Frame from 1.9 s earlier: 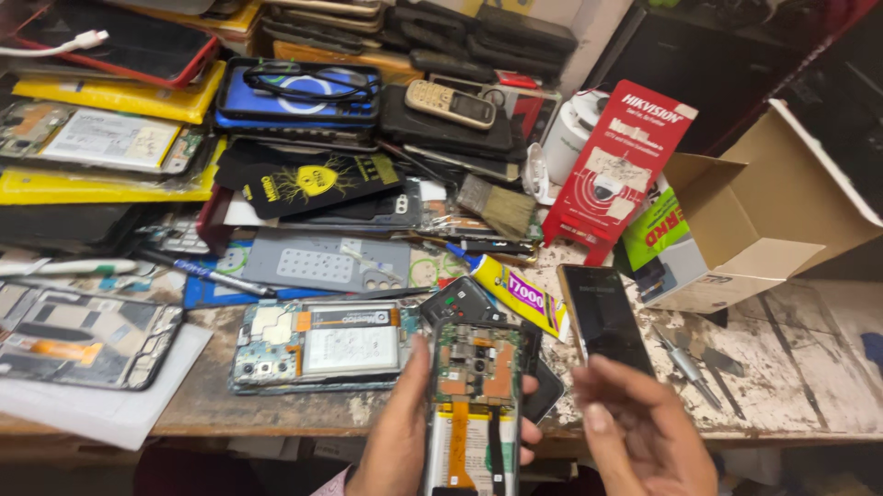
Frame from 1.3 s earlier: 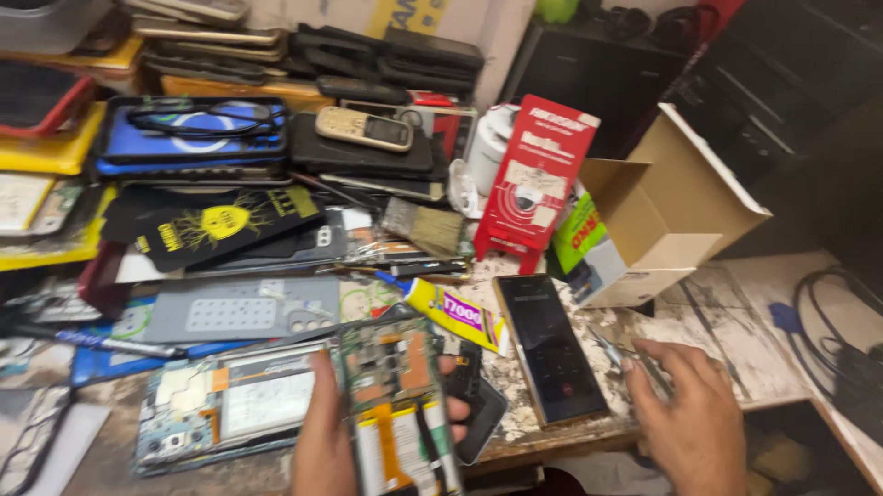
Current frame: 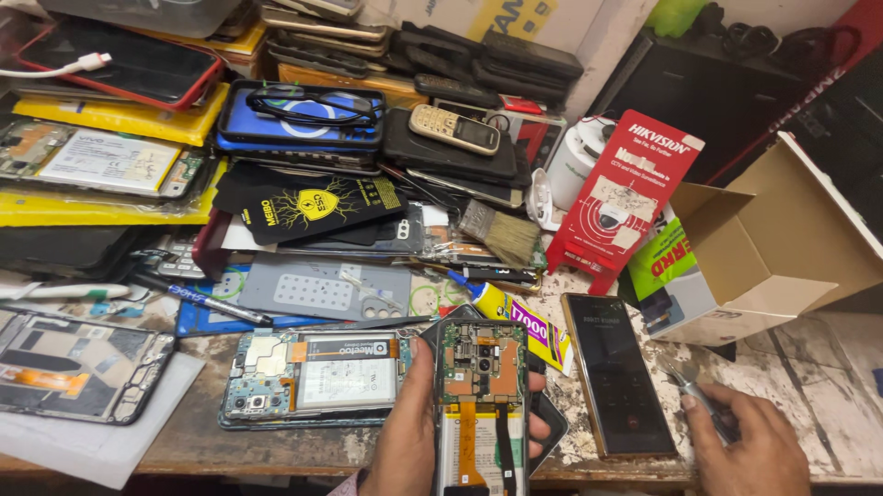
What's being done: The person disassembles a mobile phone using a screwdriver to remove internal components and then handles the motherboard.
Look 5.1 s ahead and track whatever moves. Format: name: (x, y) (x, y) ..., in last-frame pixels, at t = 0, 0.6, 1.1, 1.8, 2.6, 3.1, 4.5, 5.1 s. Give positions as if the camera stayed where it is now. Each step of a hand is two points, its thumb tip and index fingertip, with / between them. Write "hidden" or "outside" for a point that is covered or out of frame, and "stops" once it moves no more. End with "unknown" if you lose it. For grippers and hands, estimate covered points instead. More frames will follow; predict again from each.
opened smartphone with yellow-edged battery: (481, 411) (482, 408) (484, 407) (486, 405) (476, 396) (480, 398) (498, 400) (468, 386)
silver precision screwdriver: (701, 402) (703, 399) (702, 402) (733, 382) (740, 387) (734, 383) (550, 407) (625, 408)
green motherboard with copper shields: (481, 364) (482, 365) (484, 363) (486, 361) (477, 349) (481, 349) (468, 358) (455, 331)
left hand: (414, 340)/(513, 343) (414, 343)/(515, 349) (417, 340)/(516, 347) (416, 338)/(518, 347) (426, 334)/(502, 343) (433, 341)/(509, 357) (500, 418)/(457, 307) (388, 337)/(486, 311)
right hand: (688, 406)/(709, 393) (691, 403)/(708, 387) (686, 406)/(705, 388) (733, 388)/(751, 381) (739, 390)/(747, 387) (736, 389)/(744, 381) (508, 434)/(534, 366) (594, 434)/(620, 381)

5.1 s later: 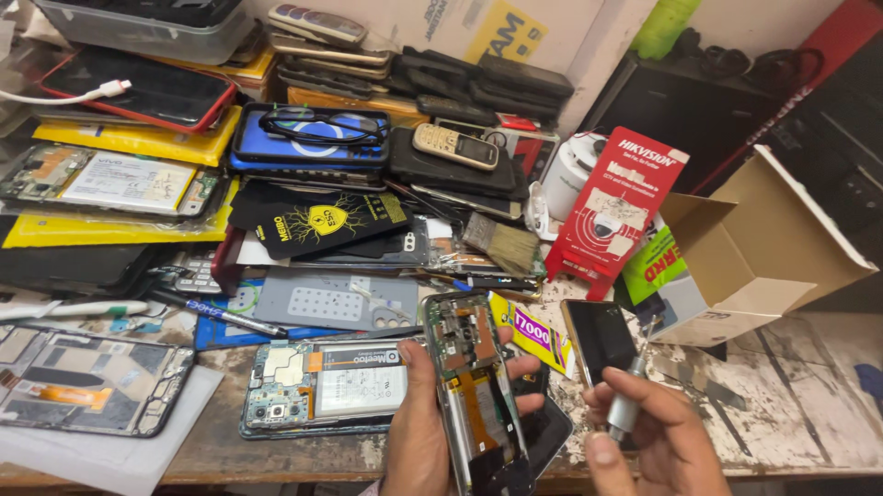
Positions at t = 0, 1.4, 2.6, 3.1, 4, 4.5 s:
opened smartphone with yellow-edged battery: (476, 390) (477, 392) (484, 417) (480, 415) (479, 412) (488, 413)
silver precision screwdriver: (625, 406) (573, 410) (552, 454) (532, 474) (583, 425) (554, 444)
green motherboard with copper shields: (462, 338) (473, 350) (486, 373) (481, 370) (483, 367) (493, 368)
left hand: (399, 344)/(490, 318) (412, 350)/(495, 339) (430, 373)/(507, 367) (428, 365)/(512, 369) (430, 364)/(505, 366) (441, 371)/(506, 371)
right hand: (596, 434)/(619, 382) (540, 406)/(536, 391) (516, 431)/(514, 406) (547, 437)/(505, 401) (541, 417)/(530, 392) (502, 423)/(505, 402)

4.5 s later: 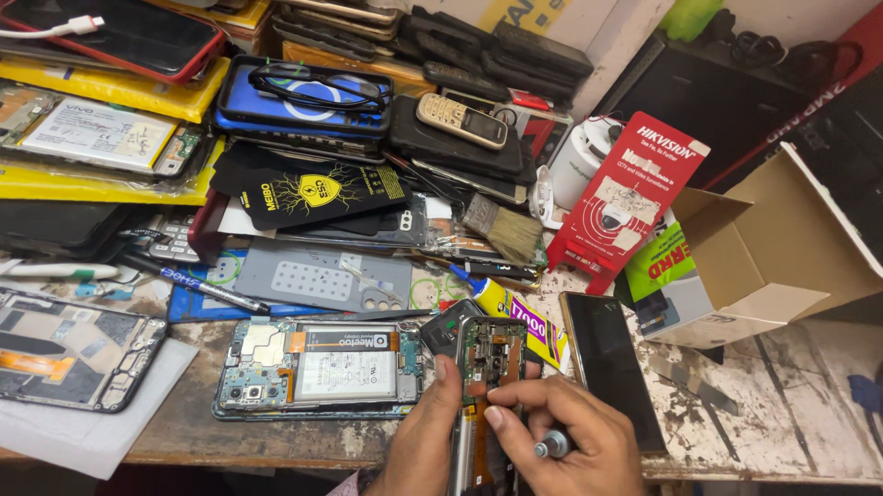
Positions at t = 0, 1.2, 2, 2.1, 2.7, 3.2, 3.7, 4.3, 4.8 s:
opened smartphone with yellow-edged battery: (484, 406) (484, 401) (465, 395) (465, 391) (477, 399) (480, 398) (485, 405) (488, 408) (490, 415)
silver precision screwdriver: (553, 444) (646, 431) (748, 399) (707, 394) (687, 385) stops
thin flat metal pry tool: (695, 384) (695, 384) hidden hidden hidden hidden (579, 361) (540, 344) (543, 347)
green motherboard with copper shields: (493, 358) (488, 355) (464, 352) (465, 349) (479, 354) (483, 354) (488, 361) (495, 366) (501, 373)
left hand: (436, 360)/(505, 362) (429, 333)/(535, 354) (407, 328)/(494, 327) (404, 328)/(492, 325) (417, 337)/(517, 339) (423, 335)/(529, 358) (429, 345)/(533, 368) (439, 349)/(536, 377) (445, 352)/(526, 361)
right hand: (499, 419)/(504, 396) (593, 421)/(598, 399) (706, 398)/(720, 379) (681, 398)/(692, 380) (687, 382)/(689, 355) (715, 386)/(723, 372) (593, 378)/(587, 359) (561, 364)/(546, 342) (569, 351)/(549, 336)

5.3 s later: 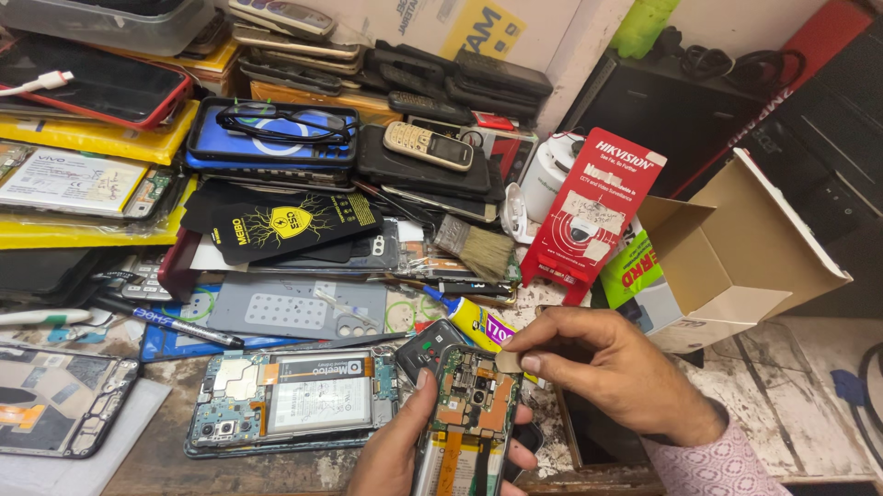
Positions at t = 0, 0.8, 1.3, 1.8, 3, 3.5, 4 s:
opened smartphone with yellow-edged battery: (466, 435) (465, 433) (459, 418) (446, 415) (451, 423) stops
thin flat metal pry tool: (512, 362) (527, 343) (497, 359) (483, 357) (499, 393) (490, 426) hidden
green motherboard with copper shields: (477, 393) (474, 392) (454, 380) (443, 380) (448, 375) (454, 379) (456, 378)
left hand: (418, 375)/(501, 383) (414, 373)/(496, 371) (399, 379)/(477, 363) (393, 380)/(472, 357) (386, 373)/(475, 364) (398, 370)/(477, 364) (399, 369)/(480, 366)
right hand: (531, 363)/(510, 352) (544, 356)/(532, 336) (510, 365)/(508, 348) (490, 363)/(499, 346) (521, 407)/(513, 392) (501, 450)/(499, 430) (498, 459)/(488, 431)

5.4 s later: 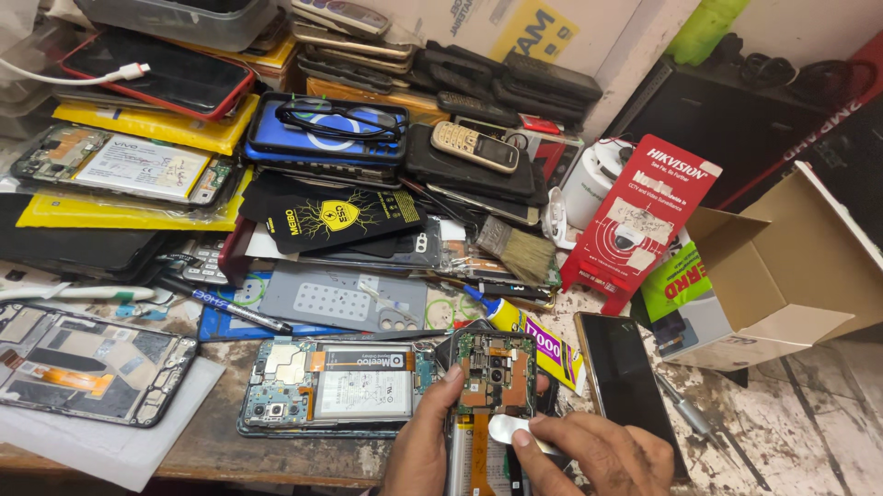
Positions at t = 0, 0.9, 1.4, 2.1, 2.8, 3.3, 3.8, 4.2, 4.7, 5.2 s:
opened smartphone with yellow-edged battery: (488, 419) (463, 409) (466, 405) (488, 391) (493, 395) (484, 396) (475, 424) outside outside outside
thin flat metal pry tool: (515, 431) hidden hidden hidden hidden hidden hidden (530, 455) (519, 484) (506, 462)
green motherboard with copper shields: (494, 373) (472, 354) (475, 360) (511, 351) (511, 354) (493, 351) (492, 394) hidden hidden hidden
left hand: (451, 366)/(514, 362) (439, 356)/(492, 358) (422, 352)/(492, 358) (441, 362)/(485, 332) (440, 352)/(501, 342) (459, 358)/(506, 353) (491, 437)/(517, 409) outside outside outside
right hand: (526, 471)/(514, 440) (462, 414)/(471, 358) (483, 404)/(493, 356) (529, 394)/(532, 352) (522, 393)/(527, 347) (499, 395)/(511, 346) (565, 403)/(560, 367) outside/(480, 486) outside outside

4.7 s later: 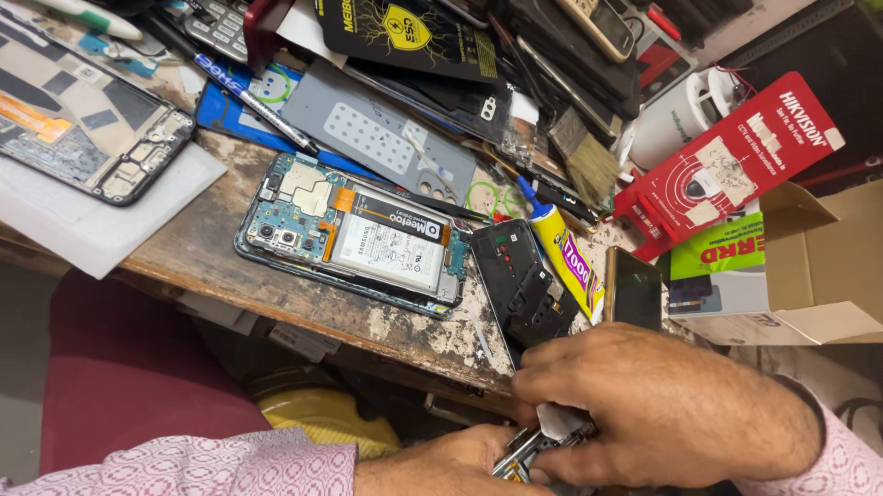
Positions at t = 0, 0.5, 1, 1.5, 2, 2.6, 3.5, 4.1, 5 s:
opened smartphone with yellow-edged battery: (538, 455) (547, 456) (548, 462) (481, 409) (533, 357) (509, 375) (509, 368) (512, 368) (538, 385)
thin flat metal pry tool: (563, 420) (572, 399) (559, 359) (771, 308) hidden hidden hidden hidden hidden
green motherboard with copper shields: hidden hidden (590, 460) (581, 399) (572, 342) (571, 352) (542, 322) (536, 336) (566, 353)
small black SIM tray: hidden hidden hidden (674, 307) (705, 355) (744, 415) (744, 415) (744, 415) hidden
left hand: (543, 494)/outside (551, 489)/outside (547, 479)/(549, 456) (510, 410)/(531, 370) (523, 340)/(568, 336) (497, 340)/(526, 353) (511, 320)/(560, 327) (503, 325)/(535, 327) (516, 327)/(584, 354)
right hand: (550, 483)/(534, 432) (531, 465)/(522, 426) (498, 409)/(505, 398) (698, 312)/(685, 300) (710, 396)/(715, 381) (583, 392)/(611, 350) (548, 393)/(557, 347) (569, 374)/(563, 360) (636, 372)/(638, 337)

